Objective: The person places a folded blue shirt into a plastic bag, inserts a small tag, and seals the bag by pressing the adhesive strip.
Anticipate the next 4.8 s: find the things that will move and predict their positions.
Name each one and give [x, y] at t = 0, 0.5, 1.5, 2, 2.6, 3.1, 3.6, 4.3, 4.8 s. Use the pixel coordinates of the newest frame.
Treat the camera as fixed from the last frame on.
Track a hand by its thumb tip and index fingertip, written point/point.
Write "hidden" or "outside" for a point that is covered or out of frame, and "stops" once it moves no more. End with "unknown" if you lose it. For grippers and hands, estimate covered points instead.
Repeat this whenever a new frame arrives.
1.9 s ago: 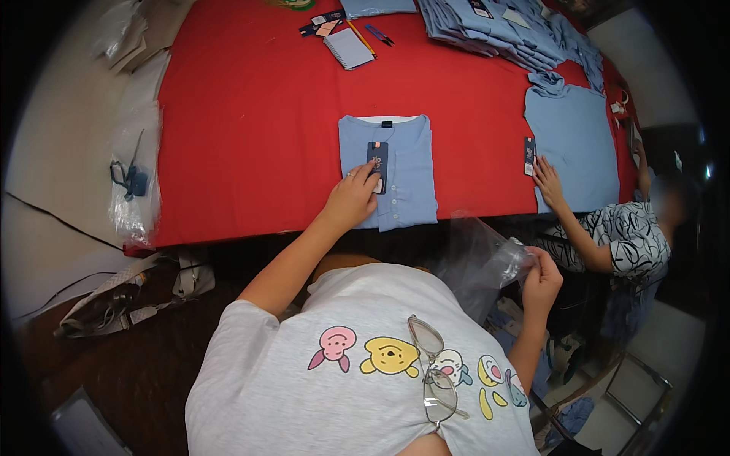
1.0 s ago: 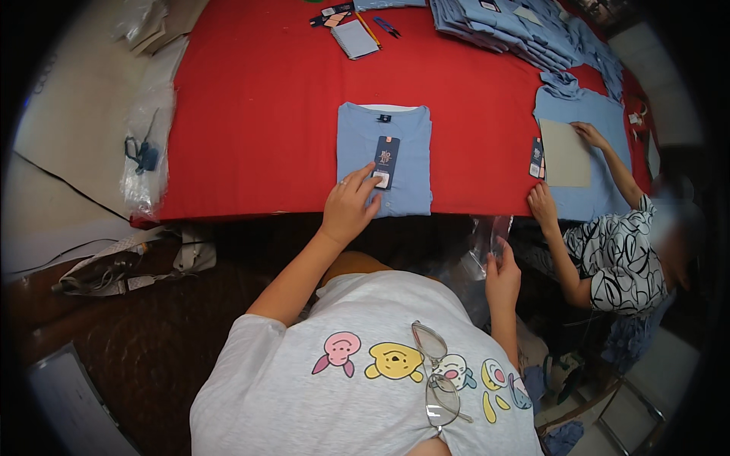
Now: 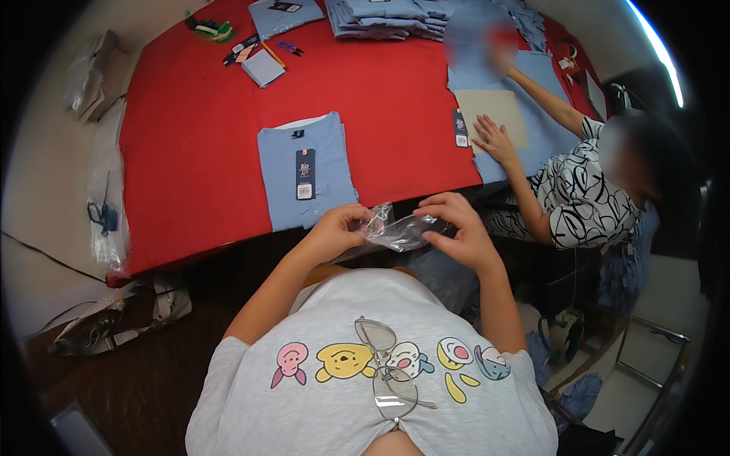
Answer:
clear plastic bag: [399, 234] [378, 239] [357, 232] [319, 251] [338, 243] [337, 242] [341, 232] [323, 232] [320, 229]
left hand: [366, 239]/[378, 226] [357, 241]/[351, 226] [338, 229]/[326, 234] [299, 262]/[296, 250] [302, 236]/[303, 236] [306, 223]/[310, 227] [313, 245]/[310, 242] [280, 238]/[279, 237] [272, 222]/[270, 222]
right hand: [430, 236]/[422, 216] [416, 221]/[411, 220] [399, 217]/[403, 215] [345, 245]/[352, 247] [373, 235]/[376, 234] [372, 236]/[371, 235] [375, 212]/[372, 209] [360, 204]/[358, 199] [358, 201]/[360, 197]

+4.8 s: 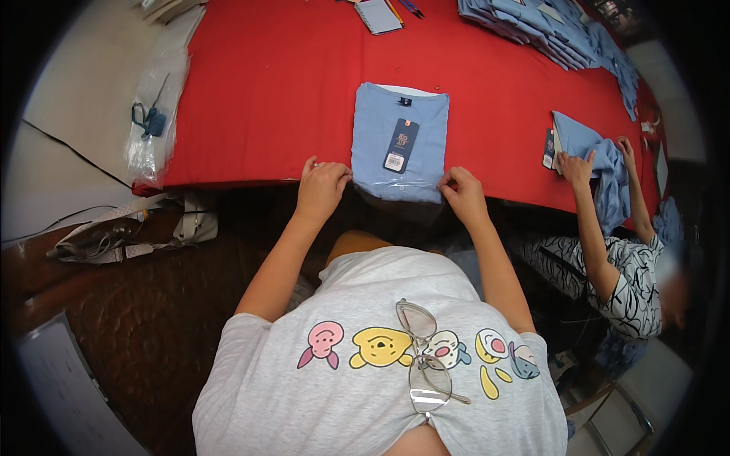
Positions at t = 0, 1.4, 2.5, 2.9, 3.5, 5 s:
folded blue shirt: [399, 142] [399, 156] stops
clear plastic bag: [396, 202] [403, 212] [394, 209] [393, 211] [387, 218] [385, 212]
left hand: [347, 177]/[344, 176] [380, 175]/[375, 169] [356, 184]/[350, 178] [355, 188]/[349, 185] [355, 217]/[353, 212] [350, 178]/[350, 172]
right hand: [442, 187]/[446, 184] [447, 200]/[454, 186] [451, 197]/[454, 194] [449, 201]/[447, 191] [434, 213]/[435, 210] [430, 225]/[432, 218]

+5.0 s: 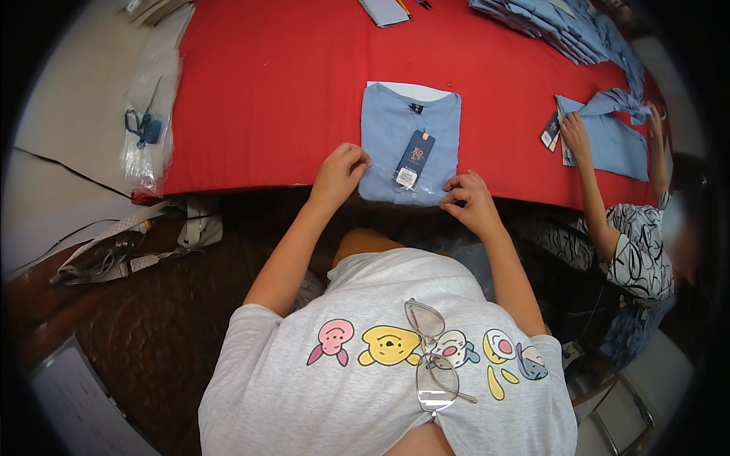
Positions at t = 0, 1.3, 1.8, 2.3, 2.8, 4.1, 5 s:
clear plastic bag: [403, 197] [421, 202] [425, 196] [414, 194] [408, 195] [419, 200] [423, 194]
dark blue hang tags: [414, 160] [429, 156] [423, 148] [415, 147] [415, 142] [411, 149] [405, 140]
left hand: [365, 166]/[364, 161] [419, 173]/[413, 137] [414, 170]/[409, 138] [385, 179]/[386, 154] [389, 173]/[386, 169] [400, 174]/[401, 168] [401, 167]/[400, 159]
right hand: [446, 207]/[448, 200] [459, 204]/[460, 202] [463, 172]/[464, 170] [462, 172]/[463, 168] [425, 142]/[427, 146] [451, 214]/[449, 210] [472, 177]/[466, 169]

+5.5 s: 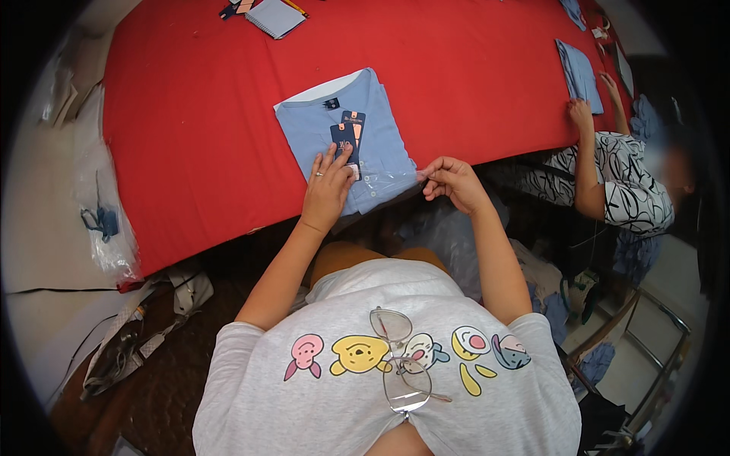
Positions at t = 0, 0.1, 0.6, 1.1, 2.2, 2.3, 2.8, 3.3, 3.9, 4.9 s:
clear plastic bag: [379, 194] [379, 198] [373, 190] [383, 187] [370, 211] [369, 211] [372, 209] [359, 201] [357, 194] [354, 186]
dark blue hang tags: [346, 142] [346, 143] [342, 147] [347, 131] [353, 147] [353, 147] [351, 146] [348, 165] [342, 153] [342, 146]
left hand: [352, 177]/[348, 173] [353, 181]/[350, 176] [335, 164]/[329, 162] [394, 141]/[393, 128] [397, 202]/[399, 183] [397, 202]/[398, 183] [394, 195]/[404, 174] [320, 184]/[312, 174] [320, 174]/[314, 174] [315, 158]/[311, 156]
right hand: [431, 173]/[426, 173] [431, 184]/[427, 185] [410, 148]/[408, 145] [418, 154]/[413, 152] [409, 201]/[406, 195] [408, 204]/[405, 197] [413, 176]/[412, 170] [402, 166]/[404, 162] [369, 140]/[375, 133] [384, 163]/[383, 151]

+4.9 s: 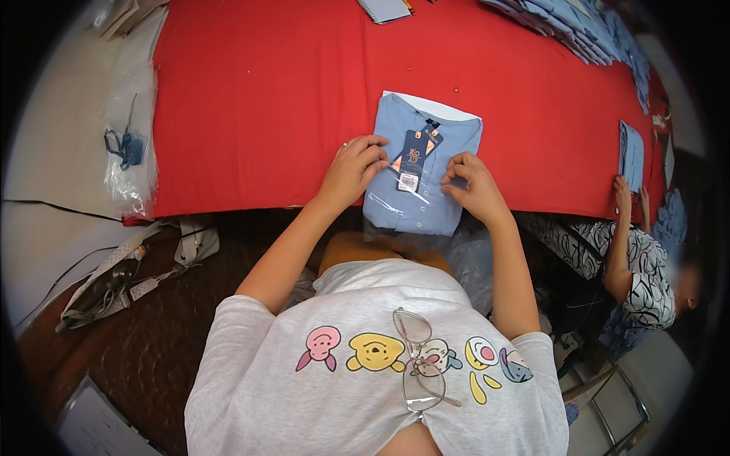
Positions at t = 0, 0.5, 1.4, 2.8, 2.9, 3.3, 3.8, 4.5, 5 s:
folded blue shirt: [420, 166] [420, 169] [417, 193] [407, 187] [407, 185] [416, 184] [473, 28] [429, 84] [425, 100]
clear plastic bag: [412, 203] [412, 196] [417, 193] [408, 179] [408, 178] [420, 170] [463, 56] [426, 105] [425, 124]
dark blue hang tags: [413, 158] [411, 160] [403, 164] [405, 192] [405, 190] [407, 184] hidden hidden hidden
left hand: [384, 161]/[381, 158] [386, 138]/[381, 133] [389, 103]/[385, 103] [386, 102]/[388, 100] [381, 102]/[383, 99] [383, 71]/[390, 67] [351, 116]/[369, 103] [436, 85]/[440, 53] [428, 111]/[421, 72]
right hand: [446, 190]/[449, 178] [452, 179]/[455, 171] [479, 141]/[480, 142] [442, 118]/[437, 119] [455, 149]/[458, 143] [494, 154]/[508, 155] [530, 163]/[541, 166] [443, 72]/[459, 48] [441, 103]/[452, 78]

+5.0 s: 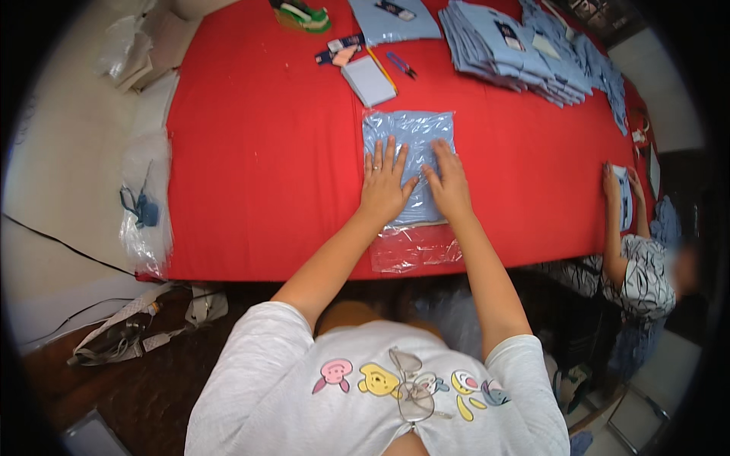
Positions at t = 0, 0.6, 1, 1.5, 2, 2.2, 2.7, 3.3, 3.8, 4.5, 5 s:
folded blue shirt: [409, 168] [411, 185] [414, 197] [413, 200] [413, 204] [413, 204] [418, 193] [421, 191] [420, 168] stops
clear plastic bag: [412, 188] [411, 203] [414, 208] [412, 216] [419, 220] [417, 220] [416, 207] [422, 212] [423, 194] [423, 188] [423, 186]
left hand: [413, 176]/[404, 142] [403, 244]/[408, 237] [420, 267]/[423, 263] [440, 204]/[448, 170] [420, 191]/[438, 166] [430, 203]/[443, 168] [418, 239]/[437, 210] [432, 246]/[441, 215] [431, 220]/[439, 188] stops
right hand: [423, 167]/[430, 143] [419, 267]/[416, 258] [377, 177]/[375, 151] [381, 177]/[382, 152] [391, 239]/[396, 214] [419, 302]/[416, 282] [457, 276]/[453, 266] [449, 292]/[446, 285] [437, 273]/[439, 262] [429, 268]/[429, 258] [429, 270]/[425, 262]

